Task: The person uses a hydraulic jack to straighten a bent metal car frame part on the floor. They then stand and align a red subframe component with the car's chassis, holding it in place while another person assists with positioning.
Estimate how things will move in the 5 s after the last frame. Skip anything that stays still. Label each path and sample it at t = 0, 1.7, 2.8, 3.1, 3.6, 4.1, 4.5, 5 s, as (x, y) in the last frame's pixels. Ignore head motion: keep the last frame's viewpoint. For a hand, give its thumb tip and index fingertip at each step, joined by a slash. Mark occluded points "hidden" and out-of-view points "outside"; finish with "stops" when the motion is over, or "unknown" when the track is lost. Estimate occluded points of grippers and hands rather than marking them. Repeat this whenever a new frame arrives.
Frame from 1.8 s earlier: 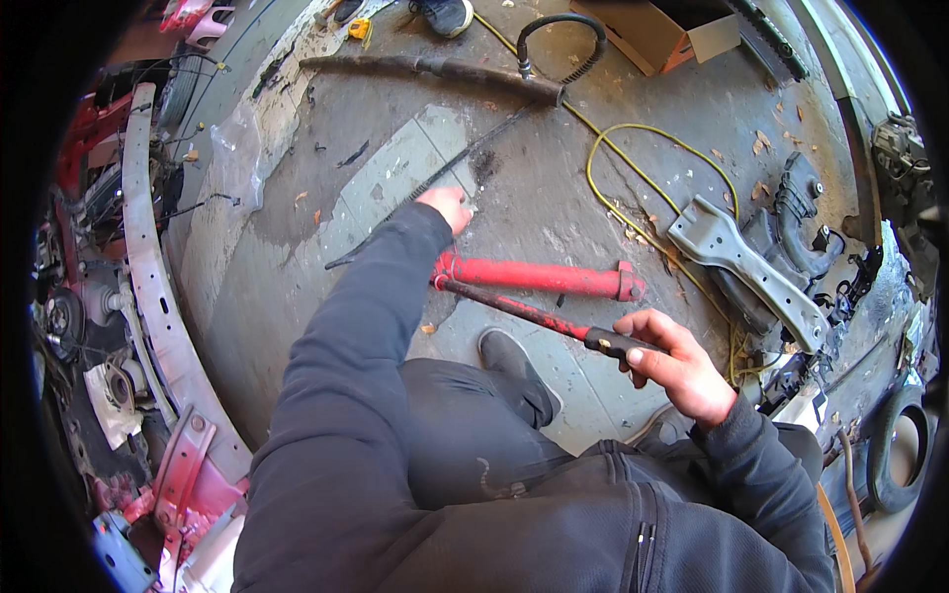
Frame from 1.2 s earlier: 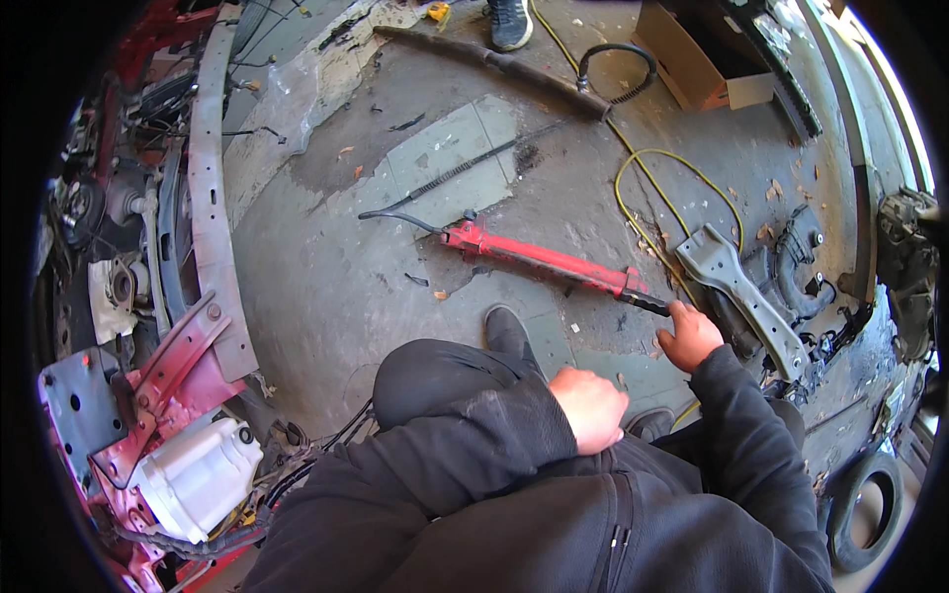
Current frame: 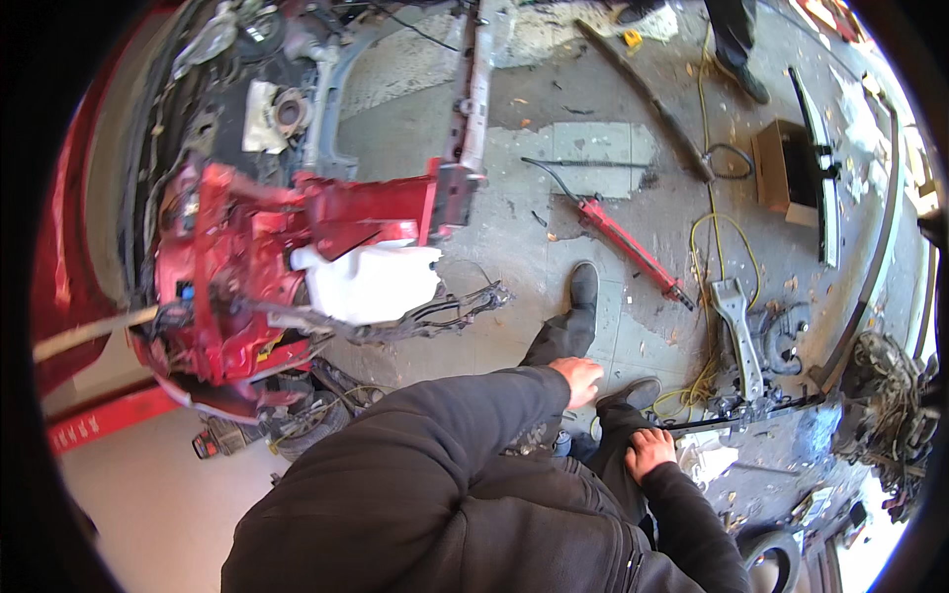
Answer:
left hand: (592, 389)/(594, 378) (186, 220)/(194, 177) (202, 229)/(209, 189) (191, 227)/(195, 183) (185, 227)/(192, 185) (189, 227)/(196, 183) stops
right hand: (628, 453)/(634, 441) (241, 214)/(262, 203) (235, 222)/(251, 202) (236, 220)/(252, 204) (236, 215)/(251, 198) (229, 219)/(244, 198) (230, 216)/(242, 197) (226, 279)/(206, 267)

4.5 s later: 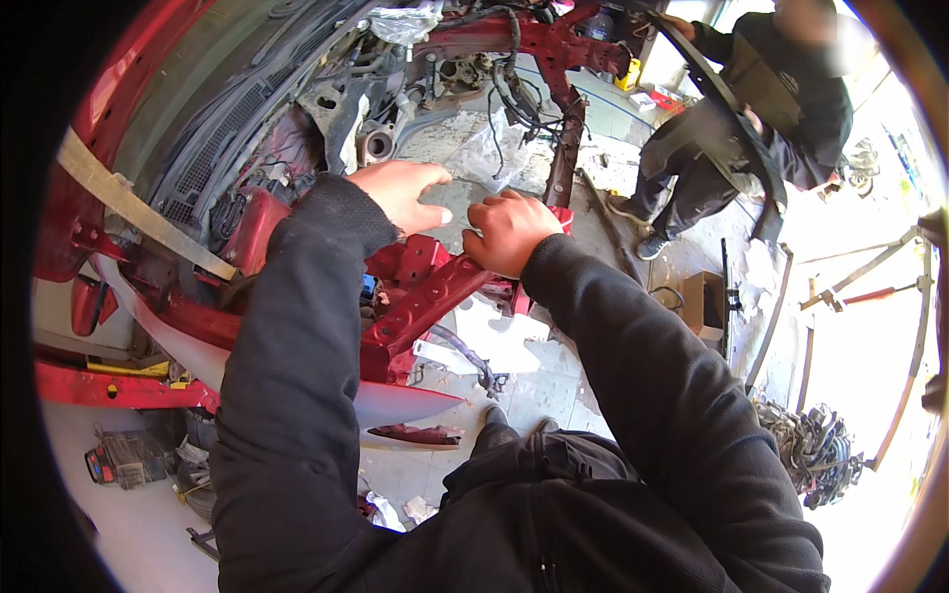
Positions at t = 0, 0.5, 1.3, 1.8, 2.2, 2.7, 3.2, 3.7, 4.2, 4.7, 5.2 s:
black metal radiator support crossmember: (719, 92) (719, 92) (719, 92) (615, 115) (608, 97) (599, 107) (615, 103) (611, 97) (619, 110) stops
left hand: (443, 217)/(440, 180) (437, 217)/(437, 178) (455, 227)/(457, 189) (455, 237)/(458, 200) (418, 232)/(418, 201) (409, 222)/(413, 190) (412, 228)/(413, 199) (484, 257)/(496, 211) (497, 275)/(525, 213) (492, 274)/(513, 216) (478, 275)/(470, 239)
right hand: (471, 236)/(485, 227) (515, 296)/(505, 275) (636, 217)/(616, 227) (586, 199)/(583, 214) (585, 217)/(579, 232) (595, 211)/(586, 233) (596, 230)/(586, 257) (586, 233)/(572, 190) (572, 238)/(561, 193) (605, 304)/(599, 293) (581, 294)/(566, 259)

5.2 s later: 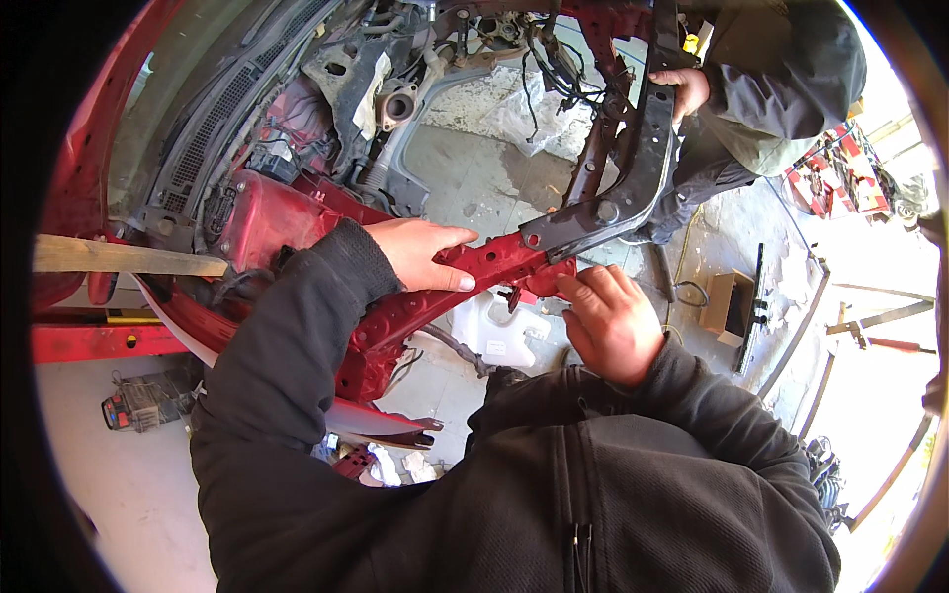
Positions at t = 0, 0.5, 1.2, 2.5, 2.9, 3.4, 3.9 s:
left hand: (467, 282)/(469, 234) (455, 277)/(460, 229) (448, 275)/(455, 228) (449, 269)/(453, 226) (453, 270)/(451, 229) (422, 212)/(420, 169) (263, 285)/(263, 269)
right hand: (577, 317)/(563, 279) (561, 332)/(548, 270) (551, 338)/(560, 261) (574, 354)/(571, 328) (635, 358)/(634, 341) (632, 324)/(634, 302) (479, 252)/(487, 234)

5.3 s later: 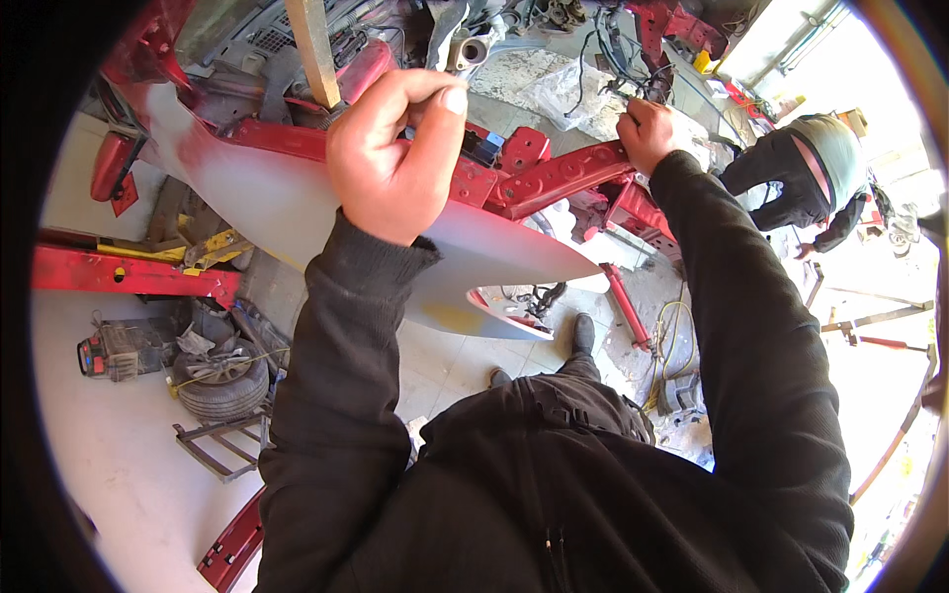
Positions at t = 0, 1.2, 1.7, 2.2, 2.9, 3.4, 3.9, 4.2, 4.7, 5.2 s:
left hand: (453, 93)/(457, 91) (518, 128)/(510, 101) unknown
right hand: (621, 117)/(630, 120) (617, 123)/(624, 129) (619, 124)/(626, 130) (620, 128)/(628, 131) (613, 131)/(625, 136) (606, 110)/(617, 115) (604, 111)/(613, 116) (603, 112)/(612, 116) (598, 120)/(606, 121) (595, 121)/(603, 124)

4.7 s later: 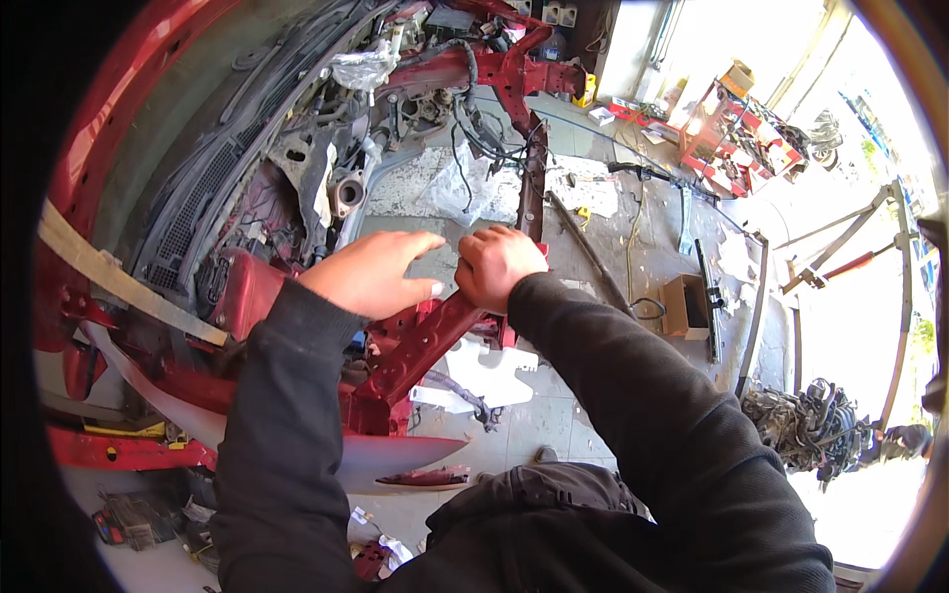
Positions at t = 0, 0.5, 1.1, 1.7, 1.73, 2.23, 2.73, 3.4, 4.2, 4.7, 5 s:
left hand: (432, 291)/(438, 240) (407, 285)/(406, 237) (404, 258)/(402, 217) (399, 245)/(405, 201) (399, 245)/(404, 201) (409, 248)/(406, 201) (411, 247)/(408, 201) (418, 251)/(415, 203) (386, 237)/(383, 193) (400, 247)/(396, 202) (414, 256)/(401, 212)

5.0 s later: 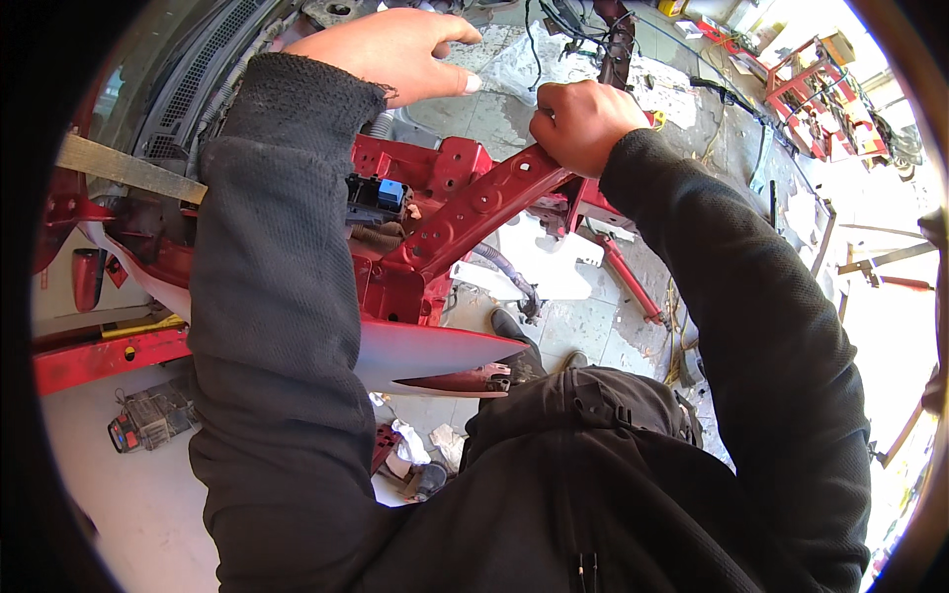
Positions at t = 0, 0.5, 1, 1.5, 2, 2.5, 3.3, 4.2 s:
left hand: (473, 84)/(460, 39) (469, 82)/(460, 41) (431, 73)/(453, 32) (433, 77)/(458, 35) (433, 86)/(454, 44) (452, 96)/(480, 53) (478, 94)/(466, 49) (473, 89)/(459, 45)
right hand: (543, 116)/(557, 121) (541, 114)/(557, 117) (539, 118)/(543, 117) (536, 117)/(540, 115) (533, 121)/(539, 120) (534, 118)/(538, 111) (573, 287)/(585, 281) (575, 275)/(574, 271)

